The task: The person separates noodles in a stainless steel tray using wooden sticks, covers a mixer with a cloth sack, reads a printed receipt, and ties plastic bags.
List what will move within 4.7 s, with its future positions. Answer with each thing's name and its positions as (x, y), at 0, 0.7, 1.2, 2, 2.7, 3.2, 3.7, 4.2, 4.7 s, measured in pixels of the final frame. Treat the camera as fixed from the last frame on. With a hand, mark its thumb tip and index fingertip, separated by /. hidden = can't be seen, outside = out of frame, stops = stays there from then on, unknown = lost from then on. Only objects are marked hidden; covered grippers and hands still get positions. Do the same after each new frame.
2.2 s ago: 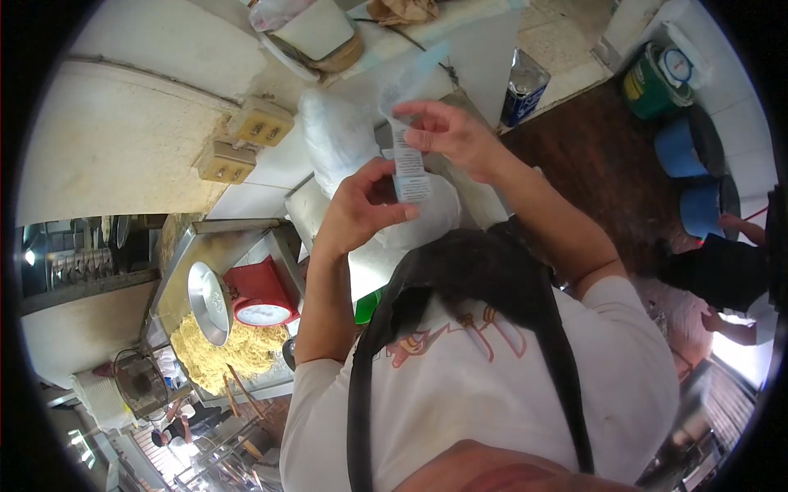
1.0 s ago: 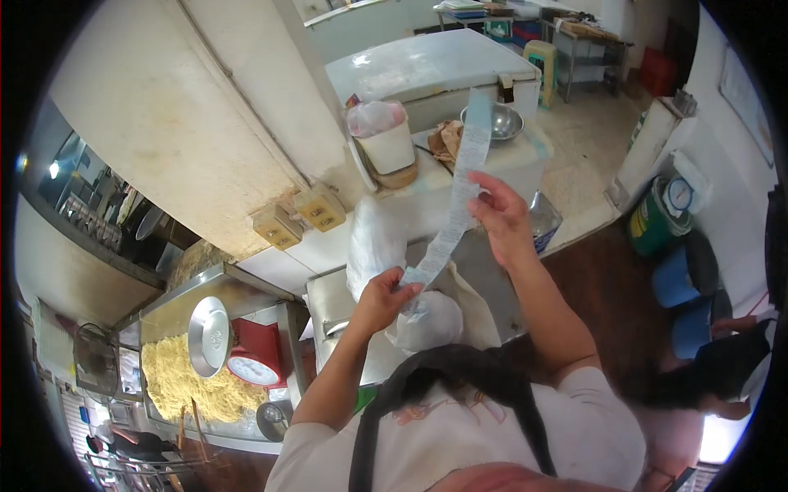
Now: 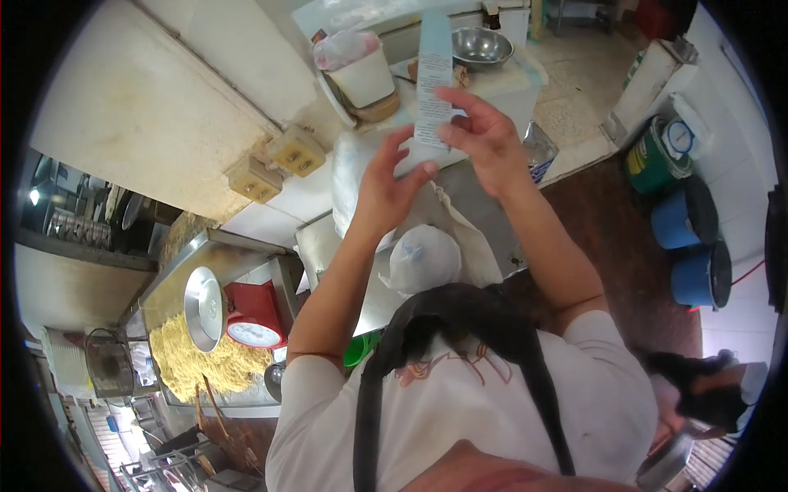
long printed paper receipt: (433, 86) (431, 149) (406, 143) (449, 184) (425, 139) (373, 93) (377, 103) (386, 122) (386, 125)
white tub stuffed with plastic: (356, 69) (356, 69) (356, 69) (356, 69) (362, 60) (360, 37) (365, 54) (367, 64) (358, 61)
left hand: (436, 167)/(419, 132) (425, 152)/(419, 141) (403, 130)/(397, 128) (400, 91)/(400, 96) (364, 45)/(359, 38) (360, 25)/(359, 17) (365, 44)/(364, 36) (371, 55)/(367, 40) (406, 229)/(400, 202)
right hand: (442, 130)/(439, 95) (439, 167)/(440, 141) (433, 172)/(432, 137) (439, 144)/(428, 115) (418, 106)/(416, 86) (368, 70)/(371, 62) (380, 81)/(395, 56) (409, 103)/(411, 73) (435, 235)/(432, 200)

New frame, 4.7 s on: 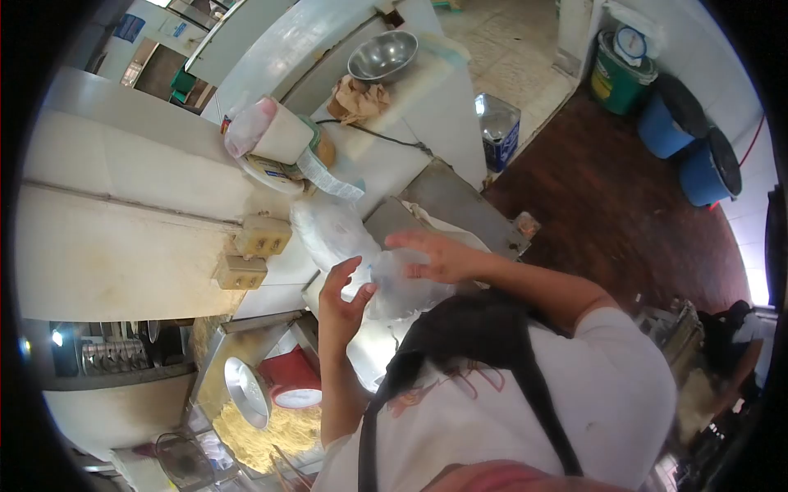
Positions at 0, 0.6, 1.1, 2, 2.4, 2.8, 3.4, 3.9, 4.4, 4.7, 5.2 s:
small filled white plastic bag: (404, 283) (401, 292) (410, 299) (413, 298) stops
left hand: (373, 283)/(359, 259) (391, 287)/(376, 273) (398, 283)/(383, 271) unknown
right hand: (405, 274)/(390, 240) (408, 310)/(393, 255) (393, 305)/(383, 267) stops

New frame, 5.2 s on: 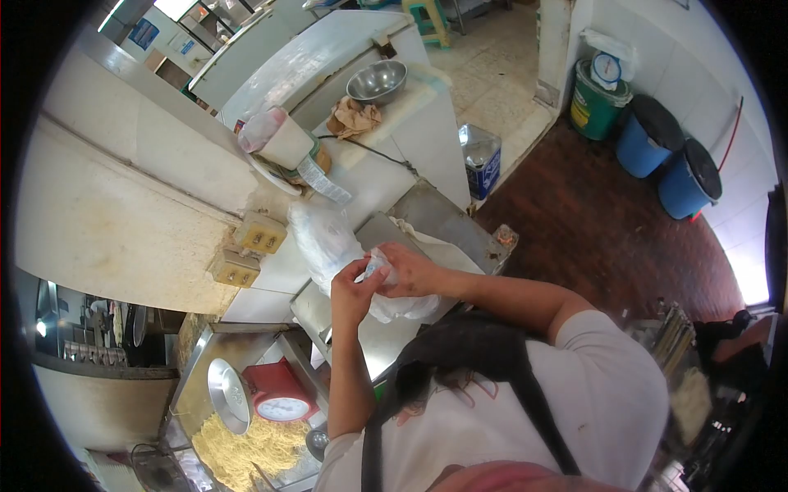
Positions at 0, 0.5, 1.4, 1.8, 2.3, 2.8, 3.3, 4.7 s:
small filled white plastic bag: (399, 300) (399, 301) (396, 302) (396, 302) (394, 301) (387, 309) (385, 309) (395, 301)

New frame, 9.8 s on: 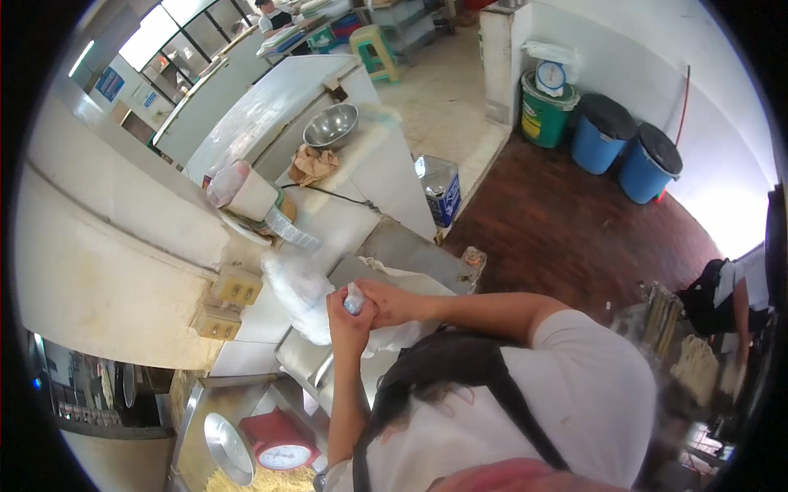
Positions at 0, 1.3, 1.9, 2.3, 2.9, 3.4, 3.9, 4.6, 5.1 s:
small filled white plastic bag: (387, 332) (388, 335) (387, 334) (387, 333) (387, 334) (387, 333) (388, 334) (370, 331) (367, 328)
left hand: (368, 303)/(350, 293) (366, 303)/(349, 293) (368, 303)/(348, 293) (368, 302)/(349, 292) (368, 302)/(348, 291) (367, 303)/(349, 292) (367, 303)/(351, 292) (333, 310)/(323, 300) outside

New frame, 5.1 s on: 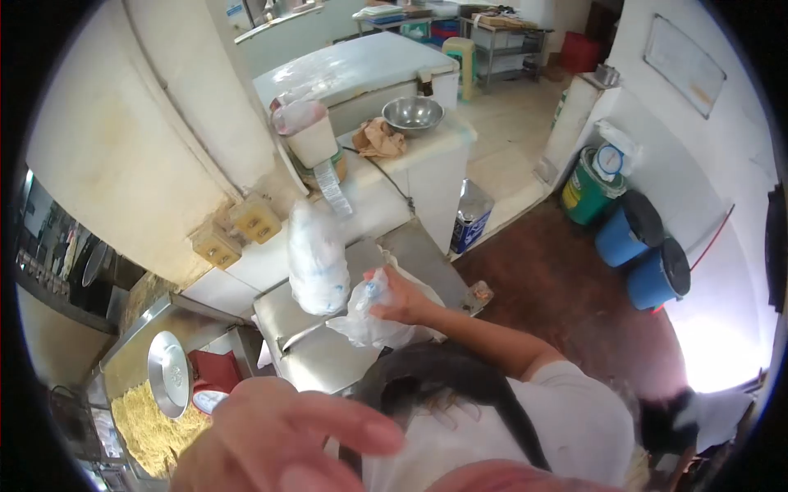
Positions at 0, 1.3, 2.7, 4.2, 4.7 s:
small filled white plastic bag: (377, 316) (389, 323) (389, 324) (375, 307) (359, 305)
left hand: outside (389, 294)/(381, 267) (388, 294)/(380, 270) (369, 340)/(354, 303) (359, 331)/(357, 306)
right hand: (373, 311)/(370, 276) (373, 317)/(372, 269) (372, 316)/(371, 271) (385, 334)/(385, 288) (368, 336)/(380, 300)

